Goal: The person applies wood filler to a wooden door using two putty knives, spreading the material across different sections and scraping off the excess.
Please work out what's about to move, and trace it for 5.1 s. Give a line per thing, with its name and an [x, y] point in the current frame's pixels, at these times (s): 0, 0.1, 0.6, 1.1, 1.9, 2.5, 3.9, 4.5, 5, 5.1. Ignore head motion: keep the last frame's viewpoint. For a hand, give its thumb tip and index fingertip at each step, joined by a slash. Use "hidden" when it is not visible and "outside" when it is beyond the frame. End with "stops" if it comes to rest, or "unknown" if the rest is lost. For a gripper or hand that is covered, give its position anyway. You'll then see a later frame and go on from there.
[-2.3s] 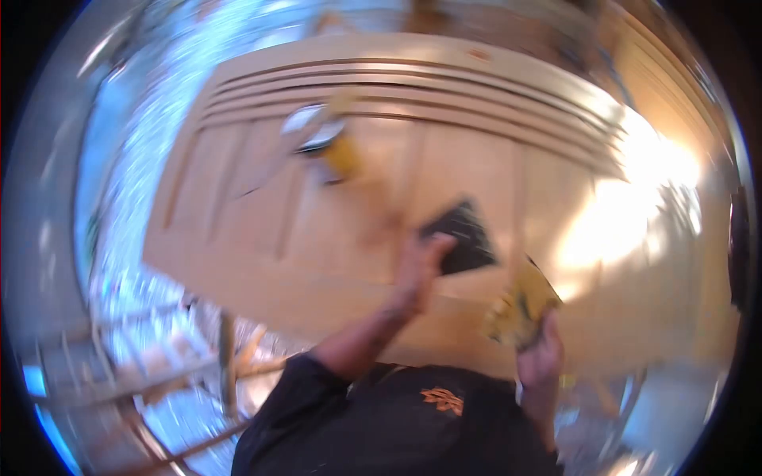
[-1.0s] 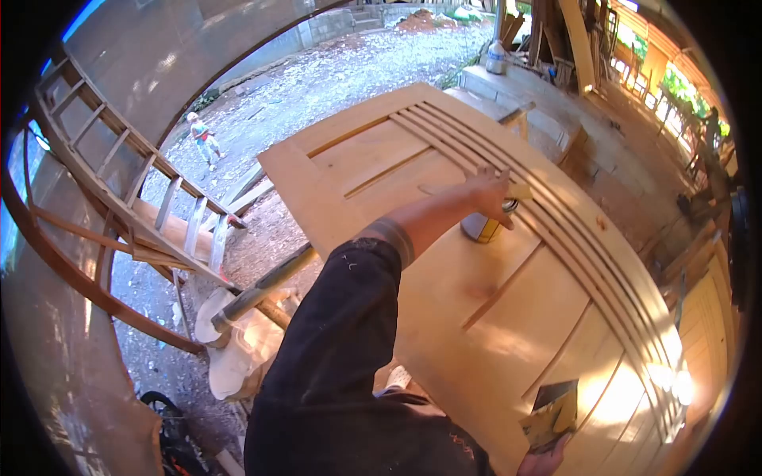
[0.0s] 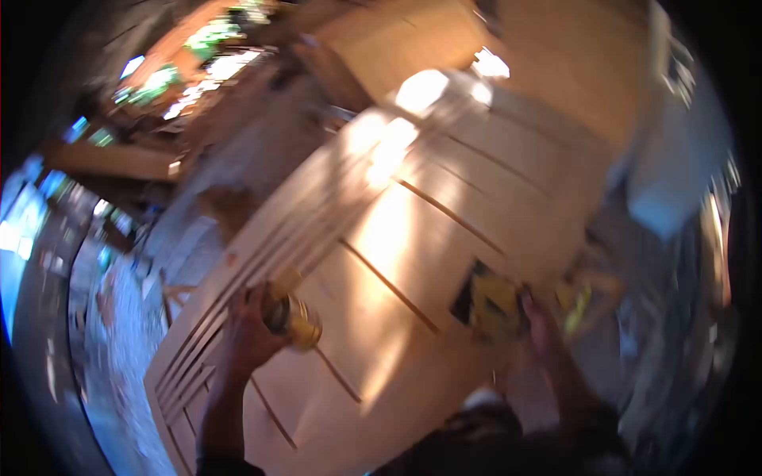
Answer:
black putty knife: [467, 297] [493, 275] [549, 297] [512, 270] [298, 400] [256, 446] [251, 377] [265, 307] [273, 304] [274, 304]
wide putty knife with yellow filler: [497, 305] [520, 290] [570, 313] [540, 284] [329, 401] [316, 435] [323, 351] [330, 333] stops
yellow filler can with stirring blade: [293, 321] [381, 262] [475, 192] [469, 190] stops
left hand: [290, 337]/[261, 282] [380, 273]/[361, 215] [491, 193]/[472, 145] [491, 267]/[485, 257] [295, 410]/[297, 394] [260, 463]/[258, 451] [249, 385]/[248, 368] [256, 319]/[265, 303] [267, 317]/[273, 301] [265, 318]/[272, 302]
right hand: [529, 295]/[511, 285] [551, 277]/[533, 270] [595, 306]/[578, 301] [567, 273]/[548, 271] [337, 376]/[327, 384] [313, 410]/[307, 414] [328, 325]/[320, 332] [343, 311]/[332, 317] stops

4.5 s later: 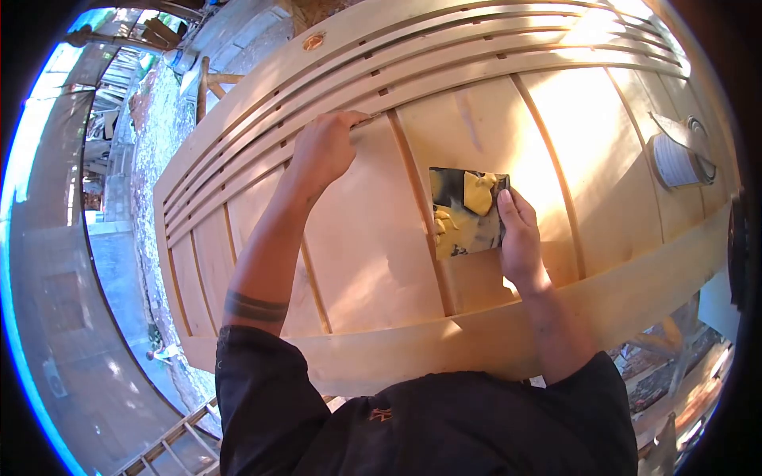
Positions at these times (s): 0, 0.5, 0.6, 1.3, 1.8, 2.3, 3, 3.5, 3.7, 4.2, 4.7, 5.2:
black putty knife: [362, 121] [377, 121] [378, 121] [372, 124] [316, 151] [371, 123] [373, 121] [386, 154] [405, 216] [409, 308] [361, 117] [364, 124]
wide putty knife with yellow filler: [468, 211] [465, 210] [473, 207] [461, 210] [464, 209] [460, 210] [463, 208] [487, 192] [494, 189] [492, 193] [484, 188] [480, 191]
left hand: [340, 137]/[363, 115] [359, 138]/[377, 116] [356, 139]/[375, 118] [349, 135]/[372, 114] [297, 164]/[318, 142] [351, 136]/[371, 113] [356, 128]/[376, 110] [367, 166]/[388, 149] [383, 233]/[407, 209] [390, 329]/[419, 302] [342, 124]/[365, 108] [346, 131]/[372, 117]
right hand: [505, 189]/[480, 188] [505, 189]/[480, 190] [511, 186]/[486, 186] [500, 186]/[475, 184] [502, 186]/[477, 187] [498, 186]/[474, 187] [501, 185]/[479, 188] [525, 178]/[502, 171] [528, 179]/[508, 170] [523, 182]/[501, 174] [521, 177]/[497, 170] [519, 179]/[495, 179]

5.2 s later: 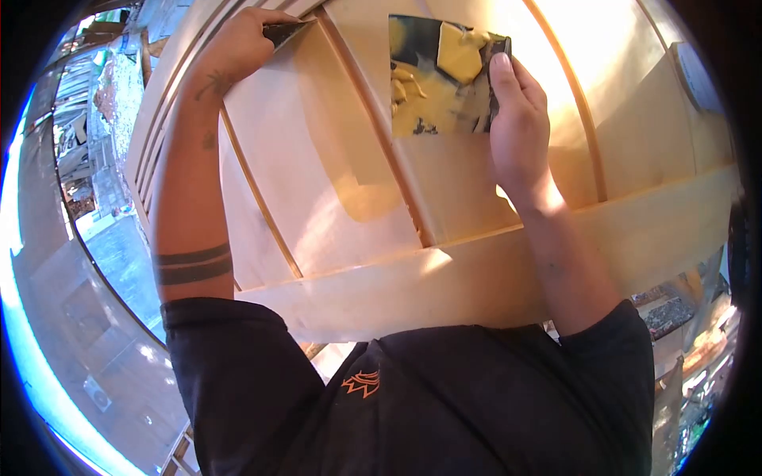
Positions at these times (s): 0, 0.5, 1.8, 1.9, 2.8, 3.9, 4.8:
black putty knife: [285, 32] [375, 242] [310, 147] [323, 200] [268, 34] [253, 236] [220, 266]
wide putty knife with yellow filler: [444, 77] [456, 71] [448, 93] [450, 95] [429, 90] [432, 91] [388, 146]
left hand: [262, 47]/[294, 22] [349, 261]/[382, 232] [289, 171]/[311, 134] [320, 233]/[337, 192] [252, 48]/[279, 26] [251, 255]/[258, 219] [232, 286]/[205, 254]
right hand: [501, 57]/[465, 60] [510, 55]/[477, 49] [505, 73]/[466, 65] [506, 73]/[466, 66] [487, 64]/[451, 61] [486, 68]/[451, 61] [437, 115]/[398, 109]

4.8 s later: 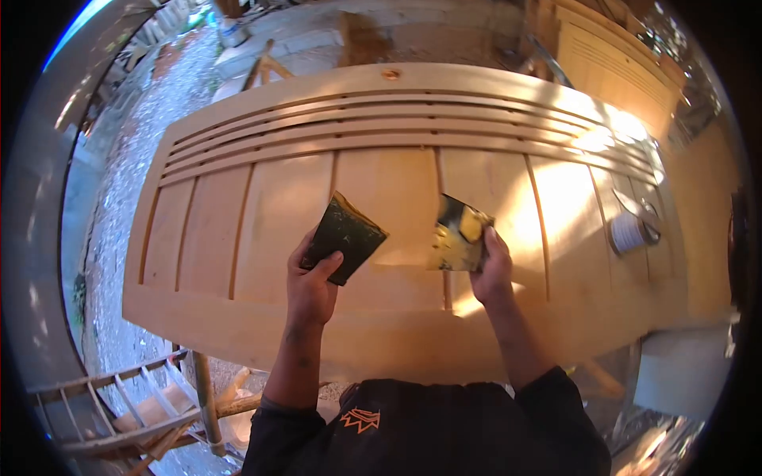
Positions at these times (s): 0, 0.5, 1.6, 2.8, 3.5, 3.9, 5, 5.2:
black putty knife: [345, 238] [374, 150] [378, 171] [366, 147] [356, 211] [384, 143] [384, 181] [384, 233]
left hand: [342, 256]/[337, 223] [358, 156]/[375, 147] [362, 179]/[369, 177] [347, 153]/[356, 147] [339, 219]/[361, 211] [367, 141]/[383, 138] [366, 180]/[383, 174] [363, 232]/[382, 229]

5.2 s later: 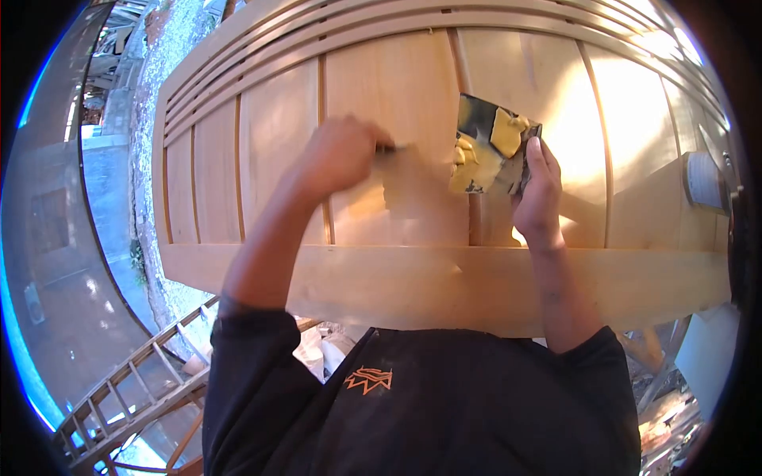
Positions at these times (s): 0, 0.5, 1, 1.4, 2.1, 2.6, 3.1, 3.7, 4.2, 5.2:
black putty knife: [386, 150] [357, 160] [341, 174] [350, 207] [361, 189] [290, 233] [302, 238] [322, 260] [383, 277] [406, 256]
wide putty knife with yellow filler: [493, 148] [494, 147] [493, 145] [492, 147] [492, 147] [484, 158] [421, 174] [453, 212] [528, 202] [547, 214]
left hand: [354, 154]/[384, 144] [338, 184]/[356, 157] [313, 189]/[343, 164] [334, 217]/[353, 203] [344, 194]/[355, 188] [292, 241]/[286, 220] [299, 247]/[296, 224] [328, 275]/[311, 251] [379, 295]/[367, 271] [404, 272]/[388, 237]
right hand: [536, 138]/[510, 128] [538, 140]/[513, 129] [534, 137]/[508, 125] [533, 138]/[508, 125] [534, 140]/[509, 128] [516, 151]/[490, 137] [440, 160]/[414, 152] [514, 198]/[479, 178] [584, 216]/[564, 186] [605, 234]/[586, 199]

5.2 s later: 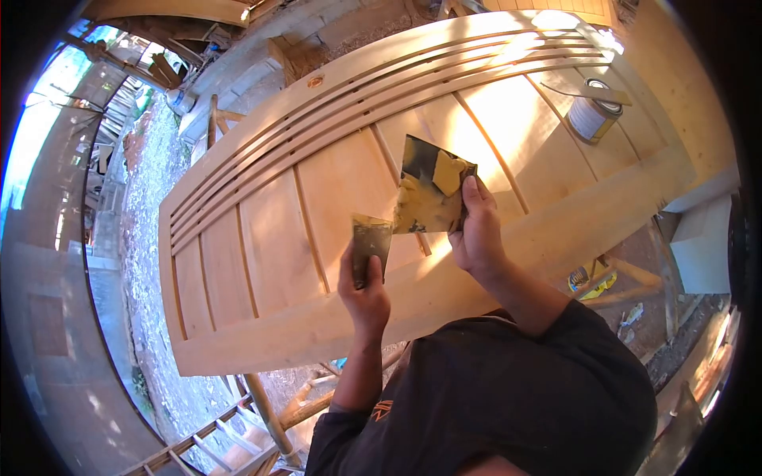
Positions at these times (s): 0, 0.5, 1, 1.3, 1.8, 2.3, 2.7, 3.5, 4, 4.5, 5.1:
black putty knife: [370, 248] [380, 266] [369, 260] [384, 247] [375, 253] [364, 303] [346, 313] [335, 283] [363, 305] [409, 315] [407, 308]
wide putty knife with yellow filler: [432, 187] [429, 196] [425, 203] [457, 192] [480, 230] [452, 248] [430, 247] [422, 238] [418, 228] [416, 237] [422, 233]
left hand: [372, 258]/[357, 239] [385, 276]/[369, 253] [374, 270]/[362, 251] [384, 261]/[374, 240] [371, 259]/[359, 244] [357, 308]/[339, 288] [344, 321]/[328, 305] [318, 293]/[316, 279] [371, 315]/[356, 294] [424, 336]/[417, 326] [421, 328]/[416, 316]
right hand: [471, 178]/[450, 168] [466, 184]/[447, 173] [464, 191]/[440, 185] [494, 188]/[470, 177] [500, 214]/[485, 213] [465, 216]/[450, 221] [440, 213]/[423, 220] [442, 204]/[417, 209] [447, 200]/[424, 199] [440, 206]/[415, 210] [446, 202]/[422, 203]

